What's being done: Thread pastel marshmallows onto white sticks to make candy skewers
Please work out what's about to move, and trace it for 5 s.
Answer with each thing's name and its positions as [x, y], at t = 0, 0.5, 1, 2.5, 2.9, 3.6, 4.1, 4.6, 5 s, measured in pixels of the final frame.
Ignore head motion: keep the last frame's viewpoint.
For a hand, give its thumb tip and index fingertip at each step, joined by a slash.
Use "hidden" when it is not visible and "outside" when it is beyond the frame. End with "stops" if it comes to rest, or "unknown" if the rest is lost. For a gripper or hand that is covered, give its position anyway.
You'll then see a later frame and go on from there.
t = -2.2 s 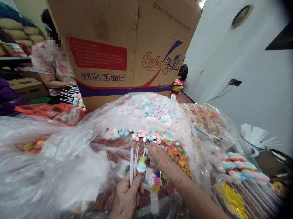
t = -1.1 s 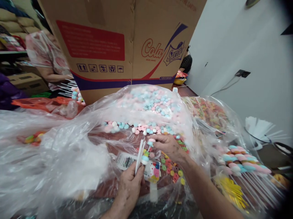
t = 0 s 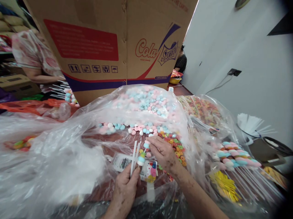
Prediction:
pink and blue marshmallow pair: [147, 144] [143, 149] [142, 152] [147, 154] [148, 153] [147, 153] [142, 154] stops
orange gummy ring: hidden hidden hidden [154, 144] [151, 147] [149, 148] [143, 150] [144, 147] [144, 147]
right hand: [150, 145]/[143, 140] [148, 150]/[140, 145] [160, 143]/[154, 139] [156, 144]/[153, 142] [153, 147]/[149, 144] [153, 147]/[147, 146] [150, 153]/[141, 149] [159, 141]/[155, 139] [156, 139]/[152, 139]

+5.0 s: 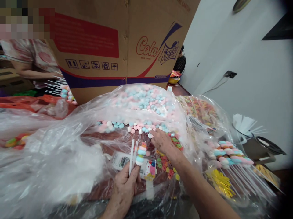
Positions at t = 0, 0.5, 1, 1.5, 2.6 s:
orange gummy ring: [143, 145] [143, 145] [143, 145] [150, 147] [147, 150]
pink and white marshmallow pair: hidden hidden [152, 147] [156, 139] [148, 147]
right hand: [155, 137]/[151, 138] [159, 148]/[156, 150] [154, 147]/[151, 149] [155, 139]/[154, 137] [151, 148]/[143, 144]

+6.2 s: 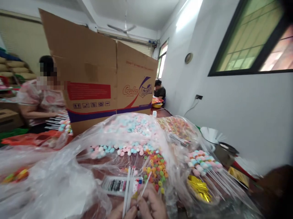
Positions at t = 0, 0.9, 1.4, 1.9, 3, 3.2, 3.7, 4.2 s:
bunch of white sticks: hidden hidden hidden [103, 180] [109, 177] stops
marshmallow skewer stick: [145, 187] hidden hidden [116, 171] [120, 172] stops
right hand: [141, 195]/[136, 202] [140, 171]/[134, 163] [100, 151]/[96, 152] [119, 145]/[117, 146] [140, 159]/[139, 163] [139, 159]/[138, 162] [139, 163]/[138, 164] [134, 161]/[131, 161]

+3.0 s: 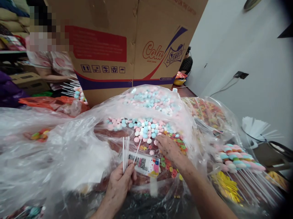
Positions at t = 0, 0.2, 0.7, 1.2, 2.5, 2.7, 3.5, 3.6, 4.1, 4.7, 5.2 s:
bunch of white sticks: [125, 155] [125, 154] [125, 154] [125, 154] [126, 155] [126, 155] [126, 155] [126, 155] [135, 156] stops
marshmallow skewer stick: [137, 152] [137, 151] [137, 152] [137, 152] [137, 153] [137, 152] [137, 153] [137, 153] [144, 155] [144, 156] [142, 157]
pink and blue marshmallow pair: hidden hidden hidden hidden hidden hidden hidden hidden [153, 140] [151, 141] [145, 143]
left hand: [135, 162]/[134, 173] [136, 163]/[135, 173] [135, 163]/[136, 170] [135, 163]/[135, 166] [135, 164]/[136, 171] [134, 164]/[135, 167] [135, 164]/[135, 167] [136, 164]/[136, 170] [139, 165]/[140, 175] [139, 166]/[139, 177] [138, 166]/[141, 172]
right hand: [158, 141]/[156, 144] [157, 141]/[155, 143] [157, 144]/[155, 145] [151, 141]/[147, 140] [161, 143]/[158, 146] [161, 138]/[159, 140] [153, 140]/[150, 139] [153, 141]/[149, 140] [153, 139]/[154, 139] [151, 140]/[150, 138] [148, 147]/[144, 142]

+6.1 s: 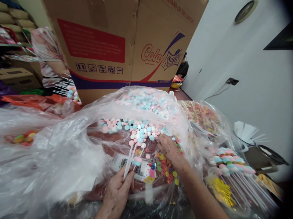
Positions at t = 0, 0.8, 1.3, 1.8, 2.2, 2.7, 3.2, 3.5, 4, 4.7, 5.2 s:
right hand: [160, 144]/[156, 144] [158, 144]/[155, 143] [148, 148]/[148, 147] [151, 144]/[147, 141] [157, 139]/[155, 139] [152, 140]/[149, 141] [158, 139]/[156, 139] [159, 142]/[156, 141] [155, 145]/[152, 145] [160, 147]/[156, 148] [158, 145]/[153, 145]

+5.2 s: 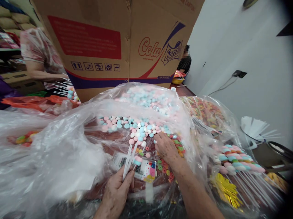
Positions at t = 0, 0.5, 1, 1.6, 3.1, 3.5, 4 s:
pink and blue marshmallow pair: hidden hidden [154, 145] [151, 143] [150, 144] [149, 146] [145, 146]
right hand: [159, 143]/[154, 143] [159, 141]/[157, 141] [156, 145]/[153, 145] [152, 143]/[154, 143] [149, 144]/[150, 142] [148, 146]/[147, 143] [147, 150]/[141, 143]

